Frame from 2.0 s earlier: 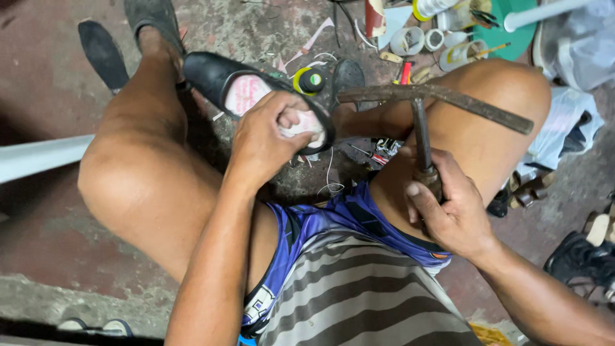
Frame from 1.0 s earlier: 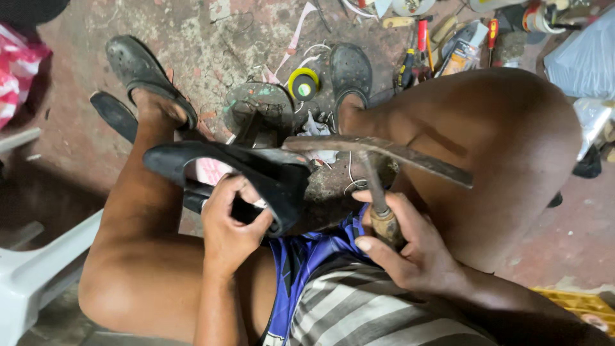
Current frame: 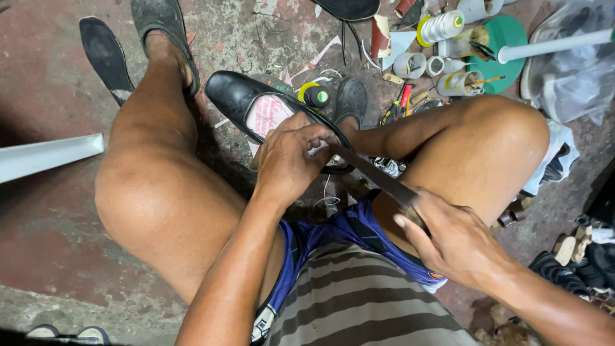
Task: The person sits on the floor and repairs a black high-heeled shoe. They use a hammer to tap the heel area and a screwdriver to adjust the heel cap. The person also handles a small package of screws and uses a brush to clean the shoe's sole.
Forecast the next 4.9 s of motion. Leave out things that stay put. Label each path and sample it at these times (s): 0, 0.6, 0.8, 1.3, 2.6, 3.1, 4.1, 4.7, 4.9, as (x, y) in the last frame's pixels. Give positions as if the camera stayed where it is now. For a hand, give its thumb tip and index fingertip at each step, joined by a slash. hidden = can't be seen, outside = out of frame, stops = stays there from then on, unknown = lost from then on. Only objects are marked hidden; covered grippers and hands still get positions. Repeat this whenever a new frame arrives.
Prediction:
black high-heeled shoe with pink-printed insole: (273, 117) (272, 118) (272, 116) (274, 114) (273, 114) (272, 115) (243, 121) (230, 118) (231, 112)
T-shaped metal hammer with wooden handle: (386, 186) (402, 212) (397, 192) (453, 188) (403, 190) (426, 195) (455, 195) (460, 181) (460, 181)
left hand: (330, 153)/(333, 141) (328, 149)/(331, 135) (328, 150)/(329, 135) (330, 148)/(327, 133) (328, 148)/(329, 133) (328, 146)/(327, 135) (253, 137)/(232, 110) (242, 136)/(212, 131) (243, 131)/(236, 140)
right hand: (404, 224)/(410, 207) (401, 226)/(405, 200) (397, 218)/(405, 198) (426, 223)/(431, 192) (399, 219)/(408, 201) (418, 229)/(423, 209) (402, 209)/(406, 204) (387, 208)/(399, 202) (384, 185)/(391, 176)

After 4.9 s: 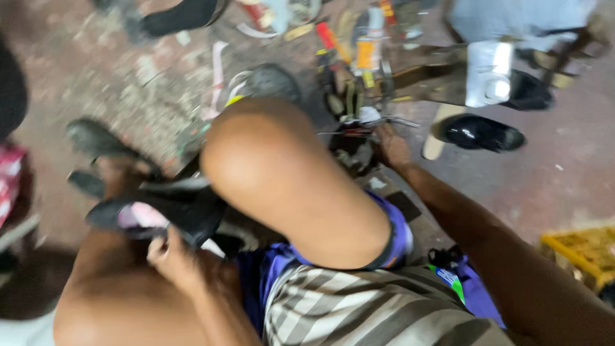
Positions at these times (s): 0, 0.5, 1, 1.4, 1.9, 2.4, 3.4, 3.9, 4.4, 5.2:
black high-heeled shoe with pink-printed insole: (154, 215) (134, 229) (107, 226) (106, 264) (123, 277) (139, 248) (141, 249) (142, 252) (143, 251) (137, 243)
screwdriver with stars-and-stripes handle: (350, 132) (362, 124) (377, 114) (391, 100) (385, 154) (364, 298) outside outside outside outside
left hand: (174, 221)/(177, 230) (161, 232)/(155, 215) (139, 253)/(126, 221) (135, 295)/(108, 251) (149, 310)/(121, 270) (163, 278)/(151, 254) (145, 283)/(157, 253) (144, 281)/(155, 256) (141, 280)/(155, 251) (142, 272)/(156, 244)
right hand: (371, 143)/(375, 128) (363, 148)/(366, 138) (381, 130)/(387, 124) (394, 119)/(391, 112) (395, 173)/(385, 152) (417, 284)/(422, 232) outside outside outside outside

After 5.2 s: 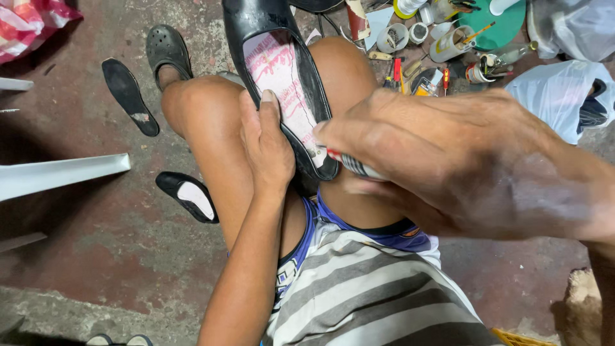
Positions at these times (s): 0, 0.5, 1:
right hand: (363, 188)/(352, 134) (339, 210)/(338, 138) (365, 209)/(342, 157)

